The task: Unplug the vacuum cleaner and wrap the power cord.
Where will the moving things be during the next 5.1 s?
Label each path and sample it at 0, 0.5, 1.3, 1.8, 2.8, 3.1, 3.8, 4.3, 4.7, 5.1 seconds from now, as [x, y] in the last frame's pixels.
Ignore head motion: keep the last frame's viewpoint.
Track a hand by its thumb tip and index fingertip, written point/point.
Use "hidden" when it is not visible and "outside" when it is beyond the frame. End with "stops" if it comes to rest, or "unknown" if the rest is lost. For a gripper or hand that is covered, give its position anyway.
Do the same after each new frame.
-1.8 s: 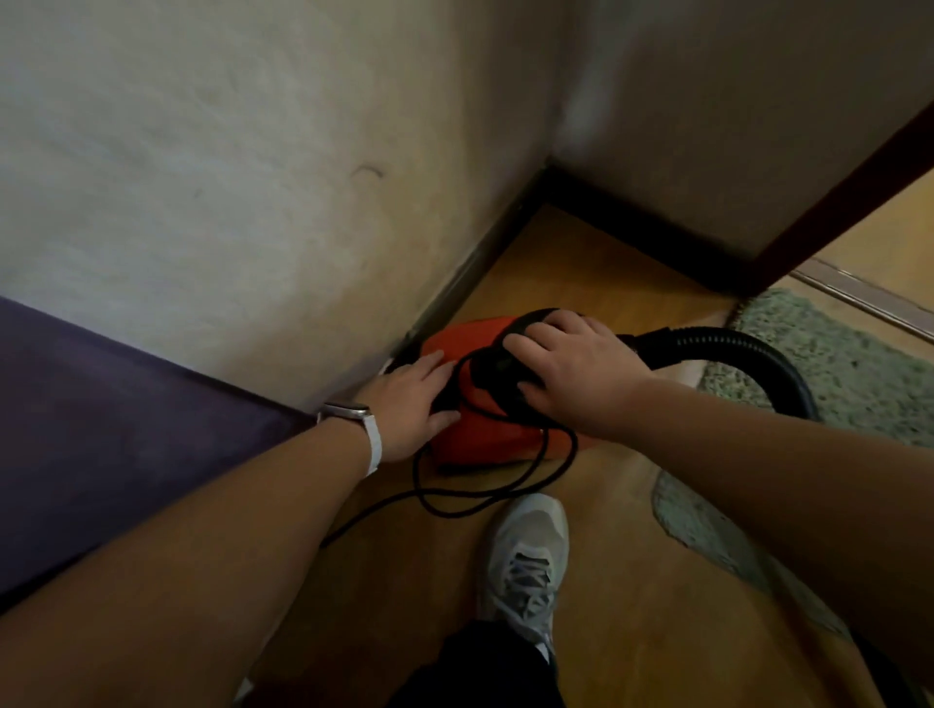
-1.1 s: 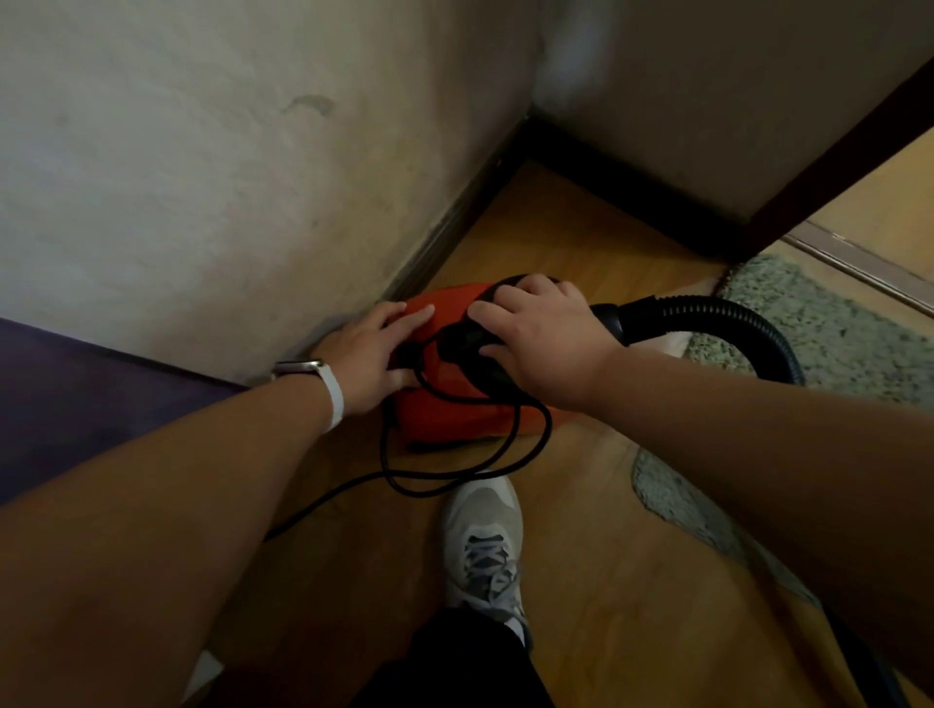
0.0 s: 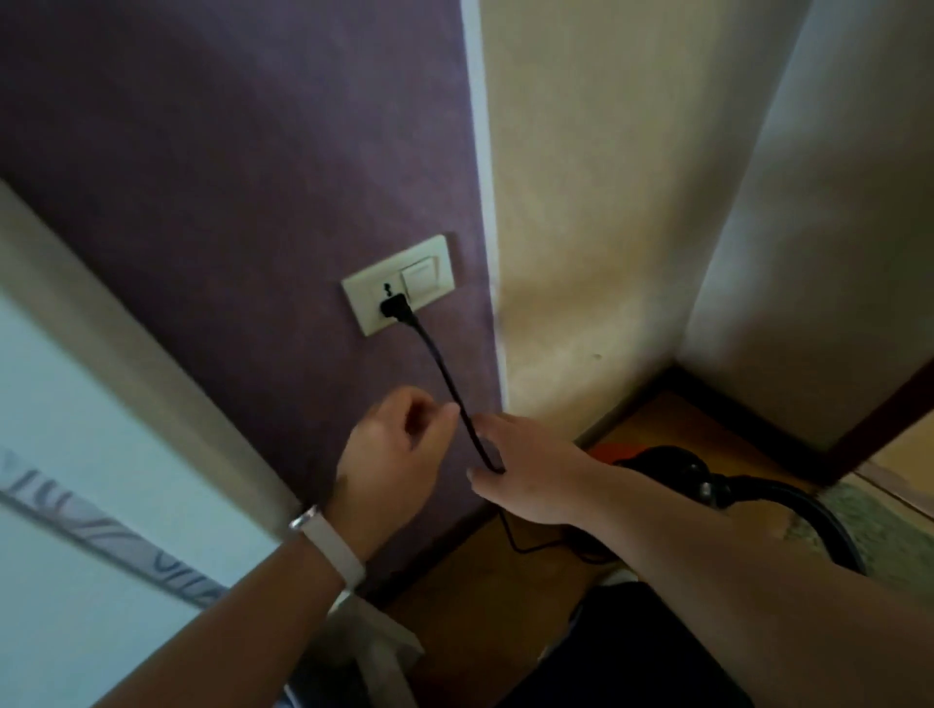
black power cord with plug: [460, 409] [447, 424] [530, 411] [785, 424] [749, 390] [727, 396] [696, 370] [770, 425] [776, 431] [700, 382]
left hand: [448, 400]/[437, 413] [397, 347]/[411, 355] [541, 375]/[565, 395] [847, 440]/[815, 466] [798, 379]/[788, 411] [810, 415]/[761, 402] [732, 375]/[728, 379] [844, 464]/[797, 445] [809, 438]/[787, 443] [753, 388]/[763, 401]
right hand: [461, 462]/[456, 433] [518, 461]/[536, 494] [719, 441]/[764, 470] [845, 412]/[863, 446] [816, 476]/[823, 506] [775, 457]/[764, 467] [795, 472]/[811, 515] [809, 388]/[807, 381] [805, 355]/[796, 354] [777, 390]/[748, 392]

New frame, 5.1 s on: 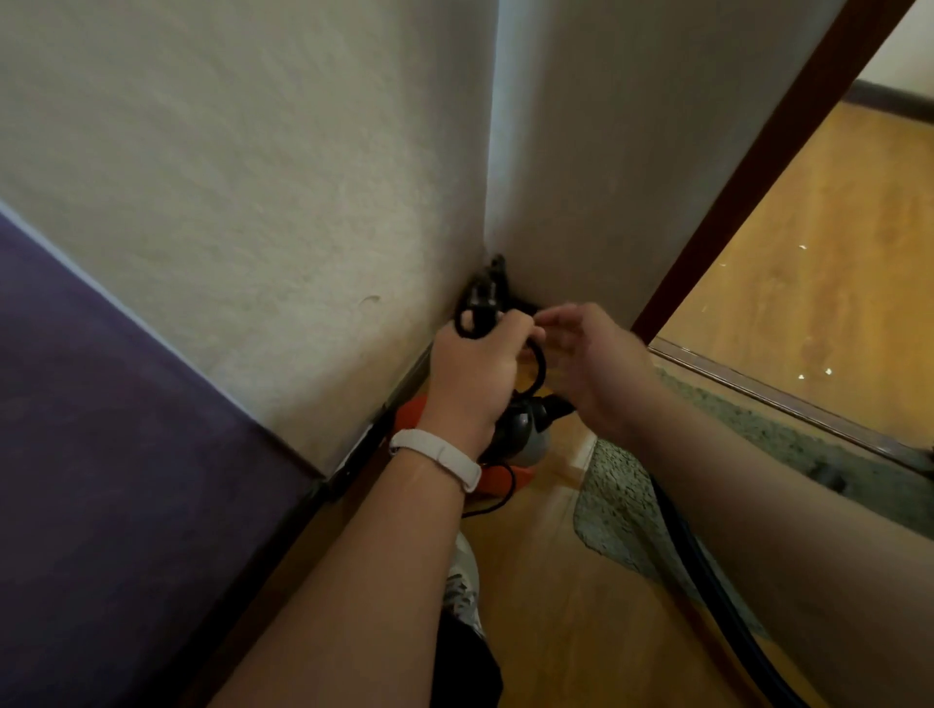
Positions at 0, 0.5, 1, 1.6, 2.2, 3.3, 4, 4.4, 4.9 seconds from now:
black power cord with plug: [489, 309] [401, 310] [520, 356] [490, 329] [423, 303] [515, 355] [390, 350] [418, 412] [462, 411]
left hand: [527, 322]/[539, 337] [449, 311]/[453, 329] [573, 357]/[551, 375] [526, 355]/[534, 362] [471, 293]/[464, 307] [543, 400]/[541, 385] [414, 340]/[414, 350] [423, 443]/[421, 429] [474, 437]/[471, 424]
right hand: [558, 314]/[527, 322] [519, 424]/[513, 441] [549, 311]/[569, 315] [540, 302]/[515, 340] [496, 451]/[481, 446] [547, 349]/[547, 340] [423, 436]/[425, 451] [451, 434]/[453, 437] [475, 405]/[470, 396]

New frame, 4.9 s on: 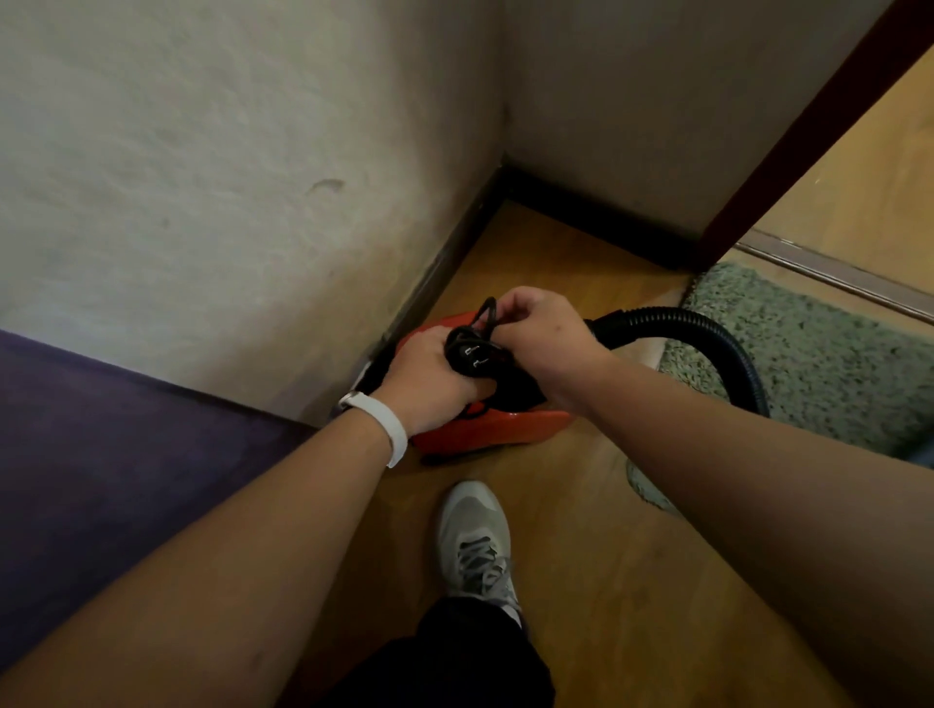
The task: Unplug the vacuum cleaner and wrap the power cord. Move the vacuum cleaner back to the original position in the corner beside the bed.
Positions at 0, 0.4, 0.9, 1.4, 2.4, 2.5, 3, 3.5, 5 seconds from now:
red and black vacuum cleaner: [485, 391] [485, 391] [485, 391] [505, 379] [683, 425] [703, 423] outside hidden hidden
black power cord with plug: [476, 350] [518, 356] [524, 358] [519, 355] [710, 350] [742, 352] hidden hidden hidden
black vacuum hose with floor nozzle: [741, 380] [741, 380] [733, 374] [745, 493] outside outside hidden hidden hidden
left hand: [495, 386]/[490, 368] [510, 366]/[497, 332] [505, 358]/[501, 330] [500, 360]/[495, 333] [727, 392]/[685, 341] [755, 390]/[715, 342] unknown
right hand: [494, 340]/[486, 329] [581, 347]/[574, 329] [685, 393]/[721, 336] [740, 554]/[759, 555] [914, 383]/outside outside unknown

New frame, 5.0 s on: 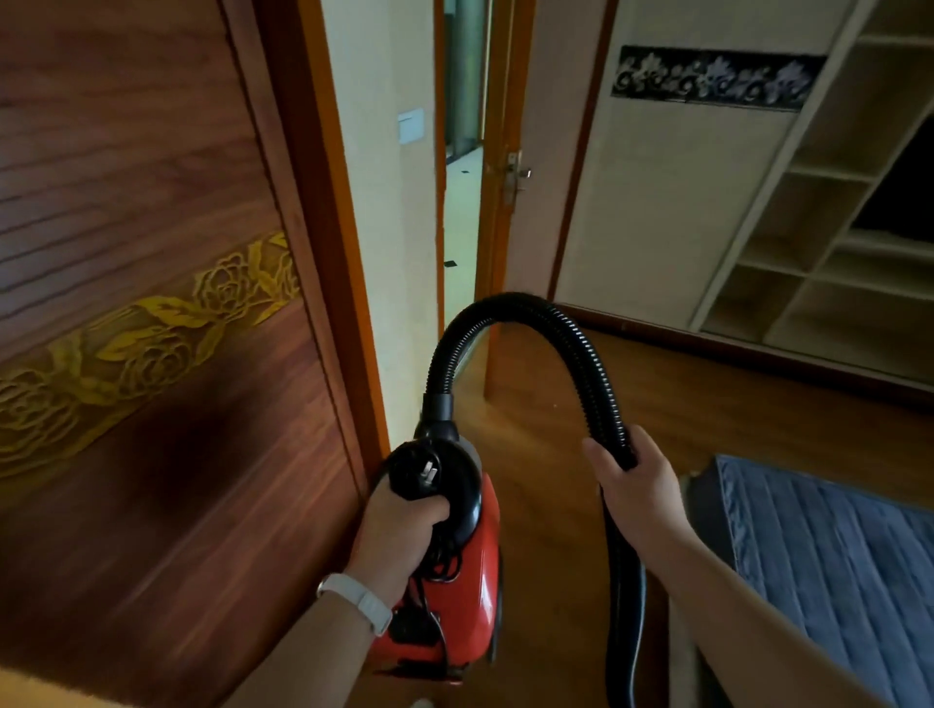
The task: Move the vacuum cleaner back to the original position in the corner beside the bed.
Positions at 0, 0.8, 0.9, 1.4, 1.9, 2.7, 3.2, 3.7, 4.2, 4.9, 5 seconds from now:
red and black vacuum cleaner: [438, 552] [556, 320] [575, 300] [620, 246] [647, 204] [775, 202] [845, 210] [918, 199] outside outside outside
black power cord with plug: [420, 479] [546, 281] [567, 266] [614, 218] [662, 189] [788, 188] [864, 197] outside outside outside outside
black vacuum hose with floor nozzle: [613, 441] [671, 278] [683, 262] [718, 223] [750, 187] [874, 193] outside outside outside outside outside
left hand: [447, 512]/[448, 476] [559, 303]/[564, 287] [578, 286]/[583, 270] [624, 233]/[628, 221] [659, 203]/[661, 196] [785, 196]/[790, 193] [856, 205]/[856, 205] outside outside outside outside
right hand: [587, 442]/[596, 435] [653, 272]/[659, 269] [666, 260]/[671, 255] [705, 219]/[710, 216] [740, 186]/[745, 183] [865, 188]/[869, 189] outside outside outside outside outside

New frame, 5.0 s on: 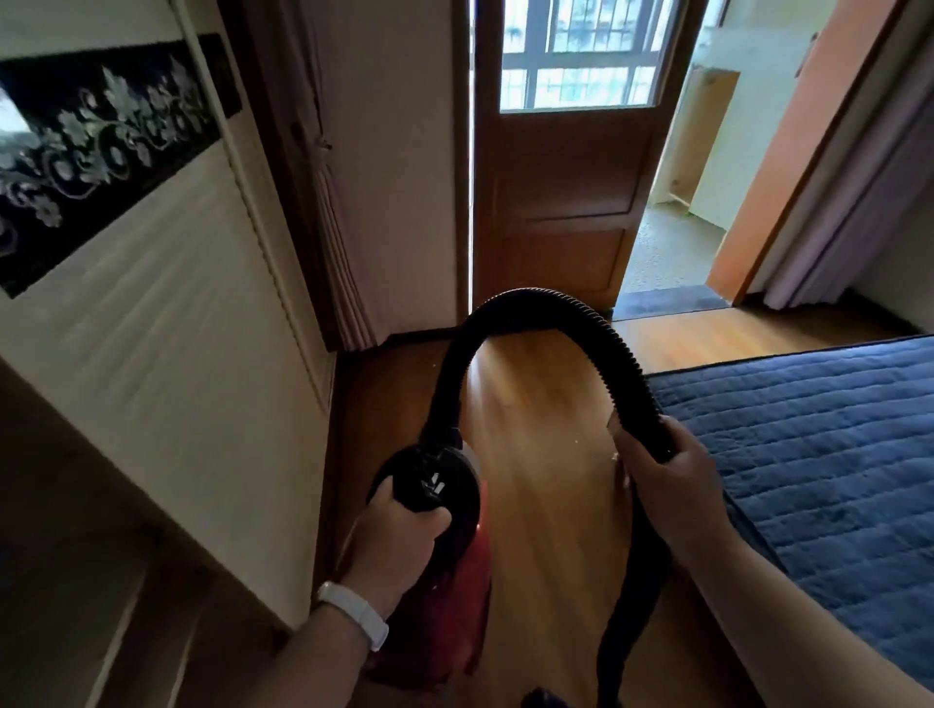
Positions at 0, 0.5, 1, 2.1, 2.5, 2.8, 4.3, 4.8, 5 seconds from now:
red and black vacuum cleaner: [428, 558] [480, 361] [533, 270] [547, 182] [585, 168] [607, 157] [804, 158] [855, 170] [881, 166]
black power cord with plug: [423, 486] [476, 319] [524, 243] [554, 168] [592, 153] [616, 142] [818, 149] [873, 161] [899, 159]
black vacuum hose with floor nozzle: [647, 434] [633, 304] [637, 226] [625, 164] [651, 156] [676, 137] [887, 146] outside outside
left hand: [438, 519]/[430, 502] [484, 338]/[483, 326] [533, 256]/[531, 247] [556, 178]/[559, 171] [593, 162]/[595, 155] [617, 151]/[622, 142] [816, 154]/[823, 150] [870, 167]/[873, 164] [895, 165]/[900, 161]
right hand: [616, 432]/[623, 436] [616, 298]/[617, 306] [624, 223]/[627, 229] [618, 162]/[619, 168] [644, 154]/[645, 157] [669, 133]/[672, 140] [881, 144]/[880, 148] outside outside

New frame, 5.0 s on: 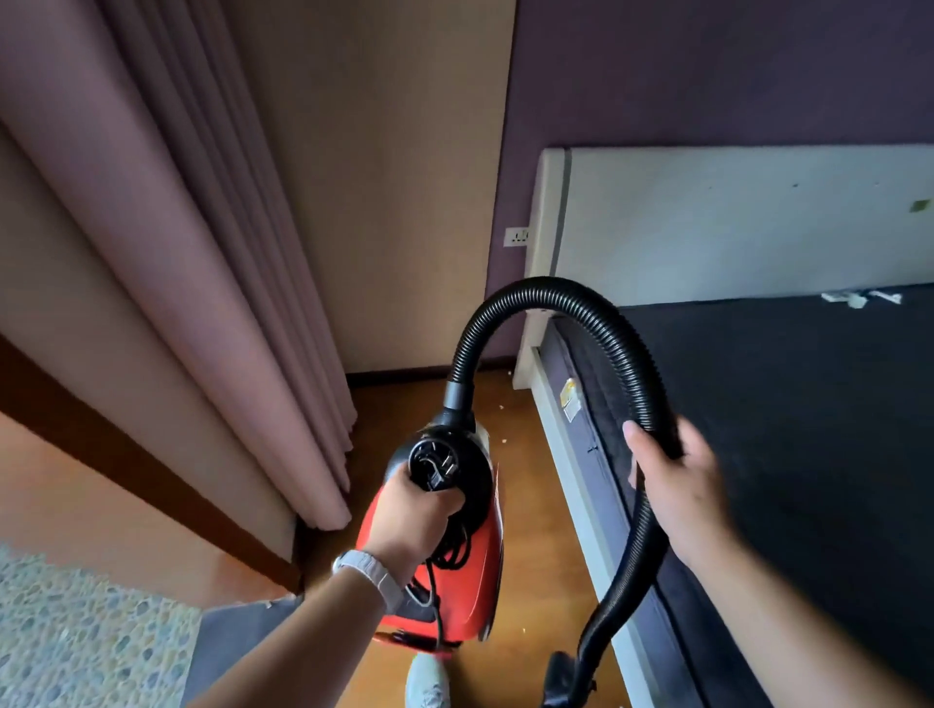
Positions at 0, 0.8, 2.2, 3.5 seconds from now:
red and black vacuum cleaner: [438, 537] [453, 342] [468, 376] [496, 388]
black power cord with plug: [435, 470] [446, 308] [473, 368] [498, 379]
black vacuum hose with floor nozzle: [657, 435] [582, 267] [521, 340] [532, 373]
left hand: [458, 501]/[452, 482] [461, 321]/[452, 311] [478, 374]/[471, 367] [512, 382]/[488, 381]
right hand: [627, 426]/[635, 445] [566, 264]/[568, 272] [511, 338]/[516, 343] [524, 374]/[530, 373]

